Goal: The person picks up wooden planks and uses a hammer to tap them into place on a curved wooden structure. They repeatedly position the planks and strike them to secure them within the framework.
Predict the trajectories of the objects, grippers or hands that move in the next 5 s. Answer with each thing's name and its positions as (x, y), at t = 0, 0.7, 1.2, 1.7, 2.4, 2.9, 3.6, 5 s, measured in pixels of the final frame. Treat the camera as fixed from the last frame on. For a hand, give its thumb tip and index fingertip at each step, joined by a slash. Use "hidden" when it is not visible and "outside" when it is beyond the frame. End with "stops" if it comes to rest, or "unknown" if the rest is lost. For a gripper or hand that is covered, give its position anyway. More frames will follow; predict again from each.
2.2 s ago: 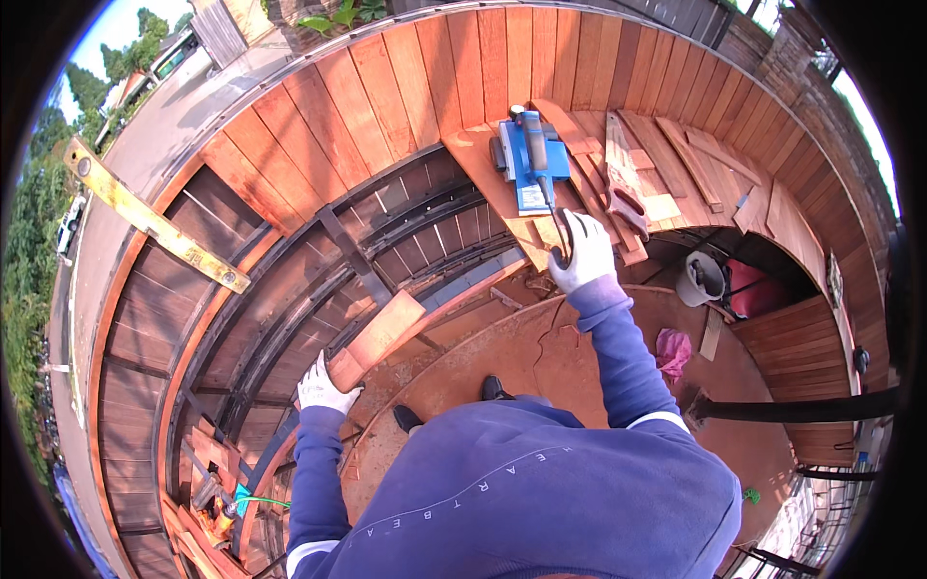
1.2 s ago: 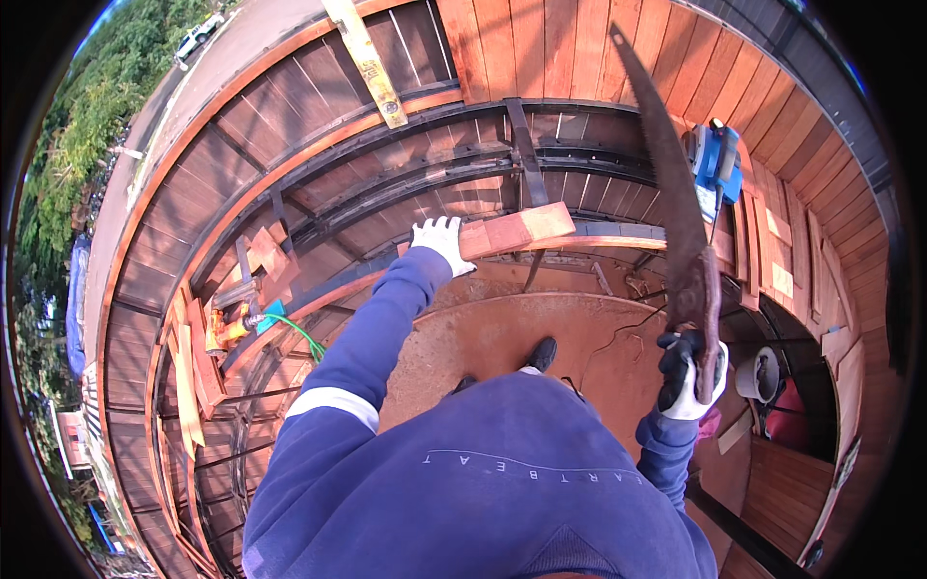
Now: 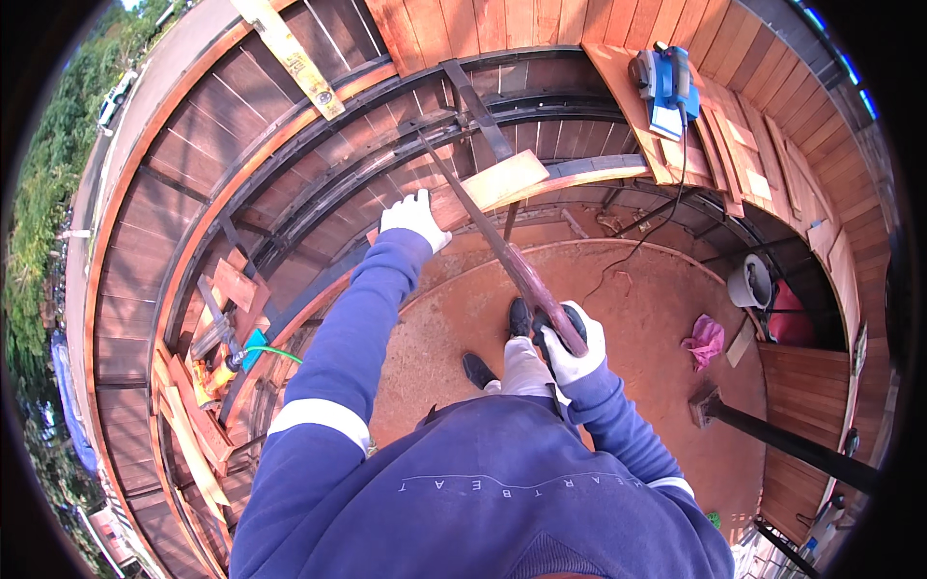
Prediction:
hand saw with reddish-brown handle: (500, 246) (521, 280) (521, 261) (490, 216) (494, 203) (493, 197) (499, 219) (488, 237)
left hand: (444, 236)/(417, 193) (442, 237)/(414, 196) (440, 236)/(410, 197) (444, 230)/(415, 188) (453, 227)/(419, 189) (260, 266)/(223, 262) (468, 235)/(434, 197) (448, 201)/(437, 201)
right hand: (541, 331)/(542, 323) (553, 365)/(554, 354) (546, 353)/(548, 343) (515, 289)/(517, 288) (552, 272)/(551, 271) (569, 273)/(567, 269) (548, 294)/(548, 289) (538, 318)/(538, 311)

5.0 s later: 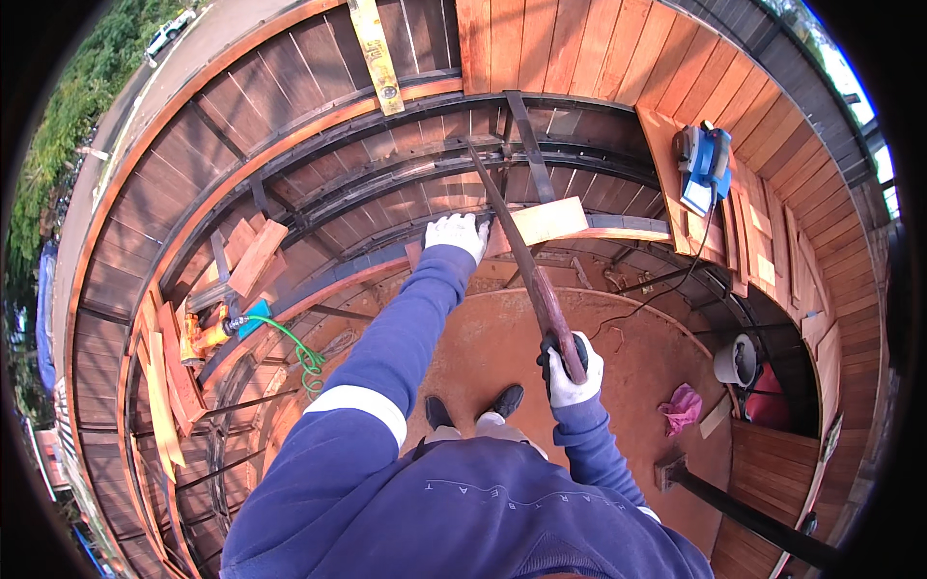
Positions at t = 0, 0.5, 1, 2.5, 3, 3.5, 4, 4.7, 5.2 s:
hand saw with reddish-brown handle: (527, 268) (530, 277) (538, 295) (522, 255) (537, 296) (545, 313) (538, 291) (523, 262) (538, 308)
left hand: (483, 224)/(470, 221) (474, 210)/(463, 222) (491, 255)/(470, 210) (487, 251)/(472, 218) stops
right hand: (548, 353)/(549, 347) (557, 371)/(556, 364) (560, 391)/(561, 383) (552, 346)/(554, 343) (565, 392)/(564, 386) (575, 408)/(574, 400) (572, 388)/(571, 382) (553, 355)/(552, 350) (556, 406)/(560, 395)

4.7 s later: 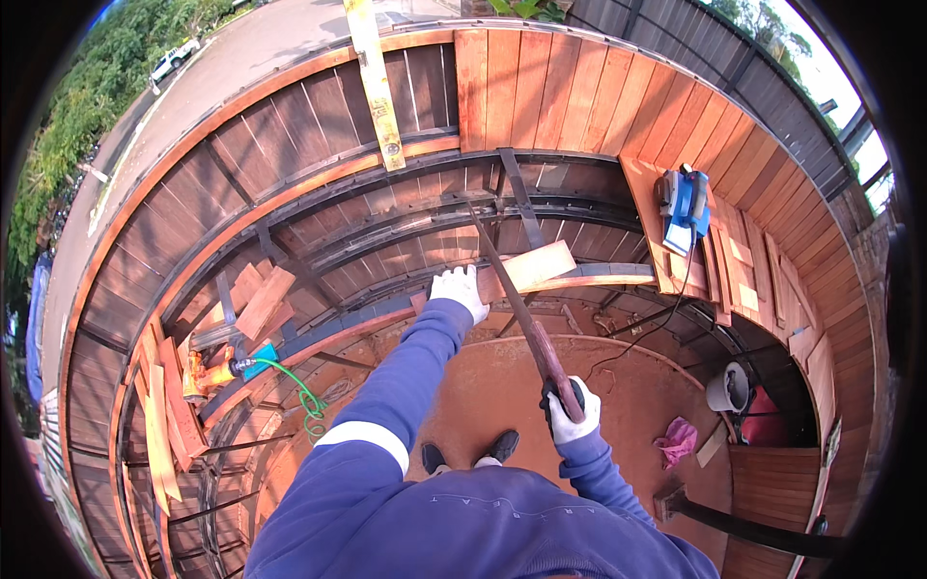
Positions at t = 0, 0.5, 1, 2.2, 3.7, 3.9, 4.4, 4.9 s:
hand saw with reddish-brown handle: (521, 311) (535, 353) (541, 367) (518, 307) (544, 355) (517, 289) (515, 278) (517, 287)
right hand: (550, 396)/(550, 391) (555, 442)/(558, 432) (563, 448)/(563, 434) (546, 388)/(550, 385) (575, 440)/(572, 433) (541, 360)/(541, 359) stops

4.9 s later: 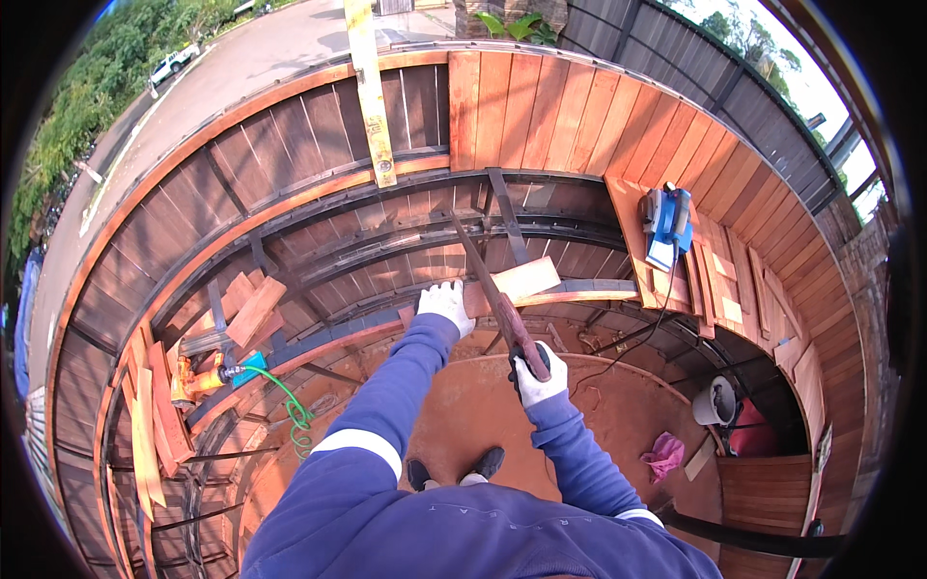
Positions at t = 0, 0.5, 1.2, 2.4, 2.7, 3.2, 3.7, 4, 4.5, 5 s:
hand saw with reddish-brown handle: (497, 301) (494, 311) (507, 329) (513, 352) (500, 307) (497, 317) (502, 342) (502, 324) (498, 309) (497, 317)
right hand: (520, 372)/(522, 371) (527, 387)/(528, 386) (534, 406)/(534, 403) (547, 441)/(546, 436) (524, 389)/(525, 386) (520, 392)/(521, 389) (527, 423)/(528, 416) (526, 398)/(526, 393) (516, 391)/(518, 385) (510, 397)/(512, 391)

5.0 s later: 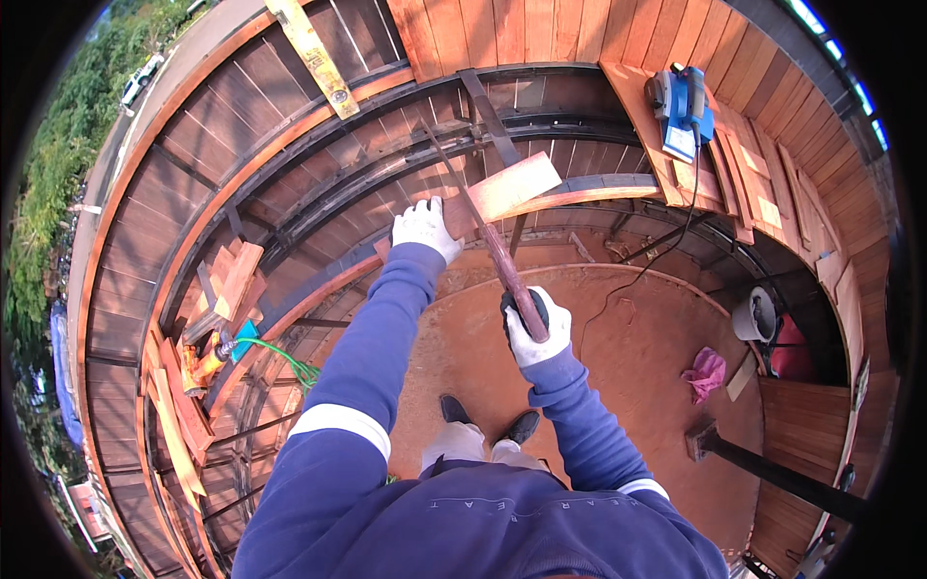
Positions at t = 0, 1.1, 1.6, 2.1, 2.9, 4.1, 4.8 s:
hand saw with reddish-brown handle: (487, 232) (522, 326) (518, 329) (512, 307) (513, 319) (522, 309) (508, 285)
left hand: (455, 237)/(431, 203) (449, 242)/(425, 204) (444, 240)/(420, 201) (437, 232)/(411, 194) (437, 234)/(412, 198) (449, 234)/(422, 196) (454, 238)/(426, 200)
right hand: (514, 327)/(516, 319) (550, 421)/(547, 407) (541, 420)/(543, 405) (526, 391)/(531, 375) (526, 405)/(531, 389) (542, 395)/(543, 386) (541, 376)/(540, 364)

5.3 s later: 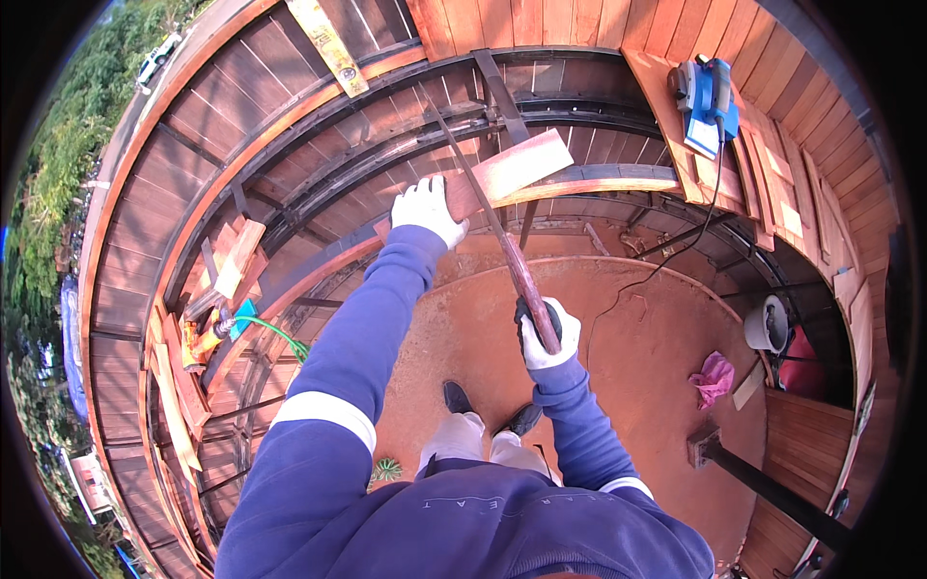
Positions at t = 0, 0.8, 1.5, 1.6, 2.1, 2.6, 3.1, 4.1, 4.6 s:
hand saw with reddish-brown handle: (500, 232) (510, 253) (531, 311) (523, 271) (517, 269) (514, 274) (509, 279) (517, 296) (508, 269)
right hand: (526, 338)/(527, 326) (542, 356)/(542, 344) (557, 409)/(555, 391) (553, 392)/(552, 376) (547, 381)/(547, 369) (538, 379)/(538, 369) (531, 388)/(531, 378) (538, 396)/(539, 384) (537, 373)/(534, 362)

